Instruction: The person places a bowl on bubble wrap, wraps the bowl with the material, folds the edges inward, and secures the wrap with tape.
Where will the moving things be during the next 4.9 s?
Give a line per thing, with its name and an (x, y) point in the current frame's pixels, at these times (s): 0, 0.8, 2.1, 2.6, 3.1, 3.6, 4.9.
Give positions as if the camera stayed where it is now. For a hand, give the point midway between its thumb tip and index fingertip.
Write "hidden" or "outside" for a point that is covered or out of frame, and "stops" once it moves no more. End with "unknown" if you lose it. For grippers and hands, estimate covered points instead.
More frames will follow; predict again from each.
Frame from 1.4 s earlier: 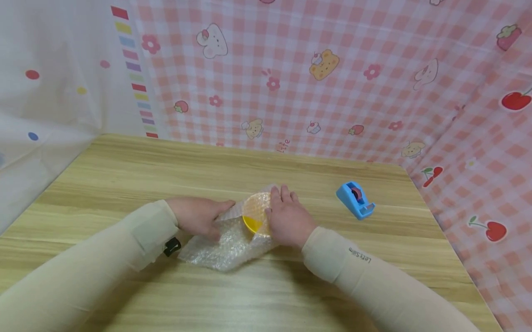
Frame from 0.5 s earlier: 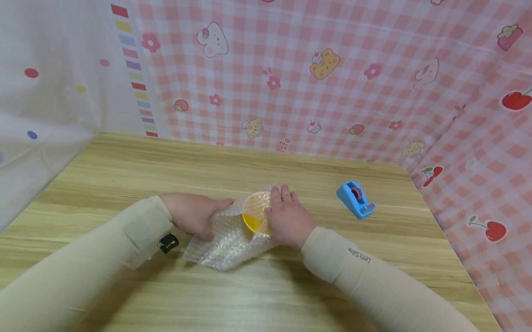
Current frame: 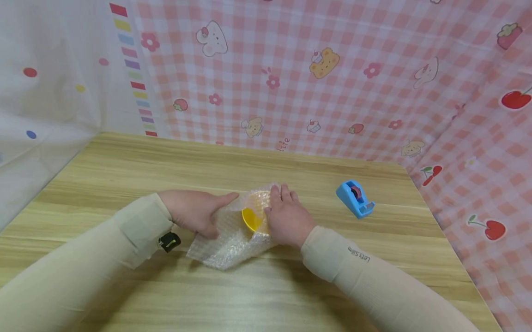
clear bubble wrap sheet: (236, 233) (239, 232) (248, 230) (251, 230) stops
left hand: (230, 213) (240, 206) (256, 199) (252, 213) (248, 210) (250, 209) (264, 211)

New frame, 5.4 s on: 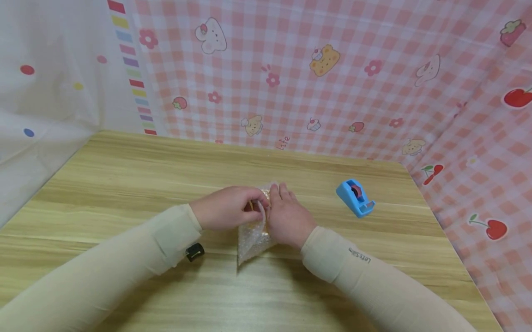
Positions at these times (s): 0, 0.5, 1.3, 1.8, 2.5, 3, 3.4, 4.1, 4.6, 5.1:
clear bubble wrap sheet: (254, 232) (254, 232) (257, 228) (260, 227) (263, 224) (266, 213) (264, 214) (266, 216) (270, 217) (272, 215)
small yellow bowl: (259, 213) (259, 213) (260, 212) (264, 212) (265, 212) (264, 209) (264, 209) (265, 208) stops
right hand: (269, 195) (269, 196) (273, 190) (273, 192) (273, 194) (274, 197) (272, 197) (272, 198) (276, 200) (314, 187)

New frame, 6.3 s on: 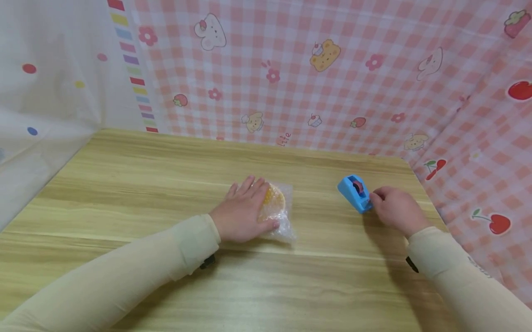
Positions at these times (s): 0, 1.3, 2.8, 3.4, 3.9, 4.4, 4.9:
right hand: (366, 194) (359, 195) (355, 197) (356, 200) stops

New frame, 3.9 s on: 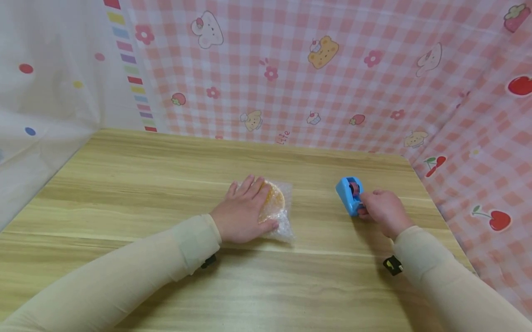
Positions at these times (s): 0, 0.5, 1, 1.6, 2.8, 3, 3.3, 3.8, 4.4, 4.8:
right hand: (355, 200) (356, 199) (356, 200) (361, 205) (353, 212) (352, 214) (352, 217) (355, 217) (356, 212) (355, 211)

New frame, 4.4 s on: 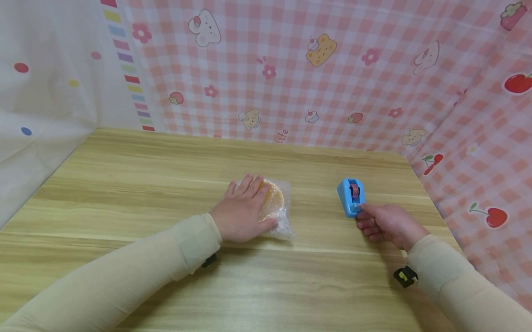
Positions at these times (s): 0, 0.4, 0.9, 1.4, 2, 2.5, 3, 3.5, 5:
piece of clear tape: hidden hidden hidden hidden hidden (359, 211) (357, 209) (336, 200) (271, 197)
right hand: (354, 211) (353, 210) (353, 212) (353, 212) (354, 213) (355, 216) (352, 211) (328, 202) (271, 204)

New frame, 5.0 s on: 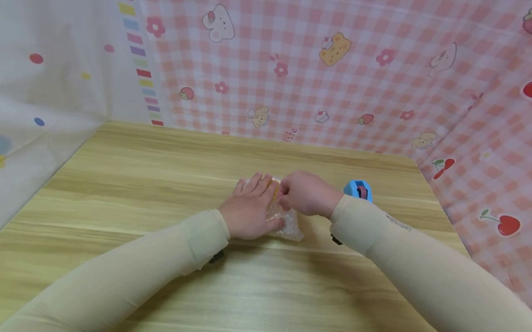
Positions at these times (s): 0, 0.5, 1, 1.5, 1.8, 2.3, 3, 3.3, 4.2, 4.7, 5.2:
right hand: (279, 203) (277, 204) (269, 199) (267, 198) (269, 198) (276, 193) stops

